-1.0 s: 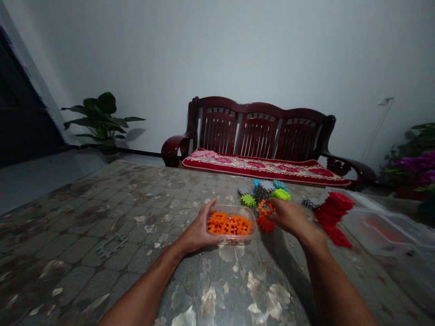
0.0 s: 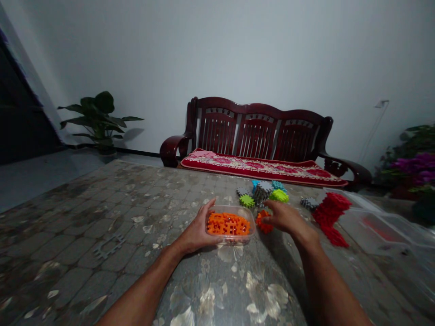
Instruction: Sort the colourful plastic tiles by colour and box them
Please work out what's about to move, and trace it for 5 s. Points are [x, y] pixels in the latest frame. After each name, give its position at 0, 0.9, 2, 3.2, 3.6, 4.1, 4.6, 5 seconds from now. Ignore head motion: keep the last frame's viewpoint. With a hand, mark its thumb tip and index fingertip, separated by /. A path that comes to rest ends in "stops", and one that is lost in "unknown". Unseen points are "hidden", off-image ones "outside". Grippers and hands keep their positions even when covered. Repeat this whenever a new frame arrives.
orange plastic tile: [264, 218] [232, 216] hidden hidden hidden hidden hidden hidden
orange plastic tile: hidden hidden [263, 217] [223, 221] hidden hidden hidden hidden
orange plastic tile: hidden hidden hidden [265, 221] [265, 221] [263, 218] [234, 223] [232, 226]
right hand: [266, 219]/[263, 205] [238, 224]/[230, 211] [269, 226]/[266, 217] [231, 220]/[224, 215] [266, 212]/[262, 205] [267, 224]/[265, 215] [243, 228]/[233, 214] [265, 219]/[262, 206]

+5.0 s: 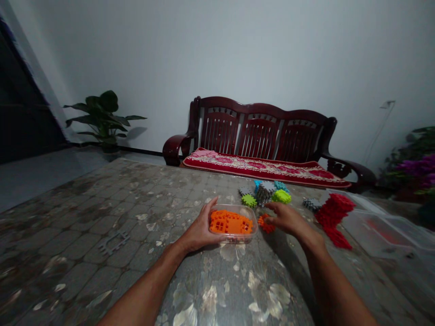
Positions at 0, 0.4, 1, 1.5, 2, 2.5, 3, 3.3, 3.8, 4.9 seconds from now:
clear plastic box with orange tiles: [232, 224] [232, 223] [232, 223] [231, 223] [232, 223] [233, 223] [228, 222] [232, 223] [228, 221] [214, 210]
orange plastic tile: [266, 222] [265, 220] [247, 209] [242, 221] hidden hidden hidden hidden hidden hidden
orange plastic tile: hidden hidden hidden hidden [264, 221] [262, 207] [237, 218] [237, 222] hidden hidden
left hand: [229, 238]/[216, 199] [229, 238]/[216, 199] [227, 238]/[216, 199] [227, 238]/[216, 199] [227, 237]/[215, 199] [227, 240]/[216, 198] [227, 240]/[216, 198] [227, 238]/[215, 198] [226, 234]/[210, 197] [210, 219]/[202, 195]
right hand: [267, 219]/[264, 206] [270, 228]/[266, 221] [253, 218]/[244, 203] [250, 220]/[243, 217] [268, 230]/[265, 217] [263, 215]/[259, 204] [236, 222]/[228, 212] [263, 207]/[257, 199] [337, 251]/[326, 240] [255, 239]/[247, 233]

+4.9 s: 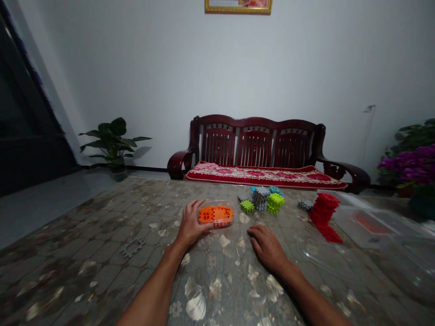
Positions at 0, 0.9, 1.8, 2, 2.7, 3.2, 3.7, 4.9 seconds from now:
clear plastic box with orange tiles: [215, 215] [217, 206] [212, 184] stops
clear plastic box: hidden hidden [417, 270] [417, 270] [417, 270] [417, 270] [431, 272] [249, 233]
clear plastic lid: hidden hidden [423, 258] [423, 258] [423, 258] [423, 258] outside [250, 225]
left hand: [213, 223]/[205, 202] [214, 210]/[214, 212] [211, 188]/[210, 189] [210, 188]/[210, 189] [221, 211]/[223, 211] [229, 231]/[230, 220] [229, 232]/[230, 222] [228, 224]/[233, 216]
right hand: [254, 239]/[247, 234] [253, 239]/[246, 234] [253, 239]/[244, 233] [253, 239]/[243, 233] [251, 239]/[245, 234] [262, 236]/[254, 231] [376, 235]/[382, 228] [244, 246]/[236, 243]

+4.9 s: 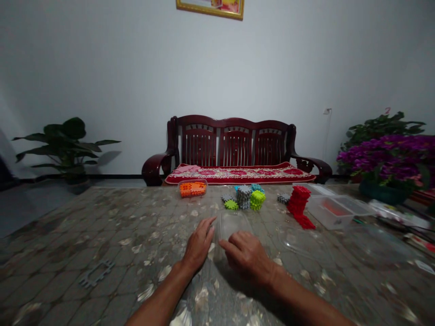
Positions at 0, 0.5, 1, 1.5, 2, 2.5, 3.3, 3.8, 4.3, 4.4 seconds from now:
clear plastic box: [235, 233] [234, 233] [237, 232] [239, 230] [239, 230] [240, 230] [236, 232] [226, 236] [214, 230] [213, 230]
clear plastic lid: [235, 225] [234, 226] [237, 225] [239, 223] [239, 223] [240, 223] [236, 220] [267, 215] [285, 233] [283, 233]
left hand: [212, 228]/[217, 218] [213, 227]/[217, 219] [219, 231]/[223, 217] [221, 236]/[225, 217] [225, 240]/[227, 219] [226, 240]/[227, 219] [226, 245]/[222, 214] [226, 246]/[228, 246] [226, 240]/[228, 235] [225, 240]/[228, 235]
right hand: [229, 248]/[221, 246] [219, 258]/[217, 253] [227, 245]/[223, 244] [227, 244]/[224, 243] [228, 242]/[225, 242] [229, 242]/[226, 243] [233, 240]/[229, 240] [286, 204]/[286, 203] [301, 214]/[300, 209] [286, 216]/[284, 210]

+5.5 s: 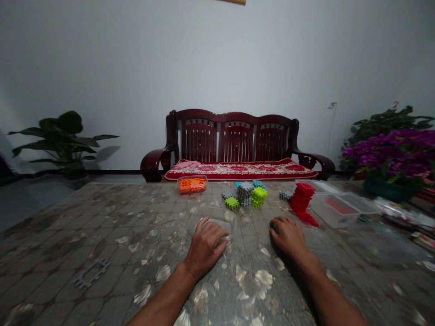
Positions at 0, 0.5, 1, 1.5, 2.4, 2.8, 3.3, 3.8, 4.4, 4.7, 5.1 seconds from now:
clear plastic box: [211, 229] [213, 228] [214, 228] [215, 227] [220, 223] [218, 225] [215, 226] [218, 225] [219, 225] [218, 225] [213, 223]
clear plastic lid: [299, 234] [312, 240] [321, 244] stops
tall stack of lime green tiles: [258, 197] [258, 197] [258, 197] [258, 197] [258, 197] [258, 197] [258, 197] [259, 197] [259, 197] [260, 198] [261, 205]
left hand: [224, 239]/[228, 236] [200, 217]/[201, 211] [195, 216]/[199, 214] [194, 218]/[198, 213] [214, 227]/[208, 207] [212, 238]/[209, 210] [204, 239]/[207, 216] [207, 239]/[208, 212] [207, 240]/[210, 214] [208, 240]/[210, 214] [203, 237]/[204, 212]
right hand: [274, 229]/[273, 227] [281, 228]/[279, 228] [288, 229]/[285, 228] [291, 228]/[287, 228] [258, 233]/[251, 211] [248, 242]/[237, 215] [258, 218]/[251, 206] [257, 197]/[267, 187] [255, 205]/[270, 190] [259, 206]/[269, 194] [261, 214]/[266, 202]

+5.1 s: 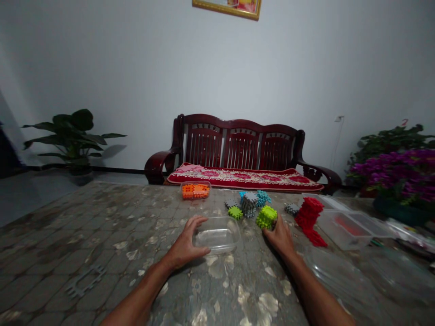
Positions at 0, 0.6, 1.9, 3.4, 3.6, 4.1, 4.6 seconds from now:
clear plastic box: [216, 235] [208, 233] [203, 228] [212, 244] [213, 244] [212, 244] [207, 246]
lime green plastic tile: [235, 212] [235, 212] [231, 212] [243, 234] [243, 233] [237, 225] [210, 239]
lime green plastic tile: hidden [235, 218] [230, 216] [243, 239] [243, 239] [246, 235] [246, 235]
left hand: [205, 249]/[207, 221] [201, 245]/[200, 219] [195, 239]/[194, 216] [199, 264]/[205, 225] [199, 263]/[204, 225] [201, 264]/[201, 223] [204, 262]/[202, 220]
right hand: [265, 227]/[271, 214] [281, 238]/[286, 225] [232, 217]/[235, 203] [245, 244]/[243, 221] [247, 240]/[245, 220] [241, 234]/[240, 210] [214, 250]/[210, 224]

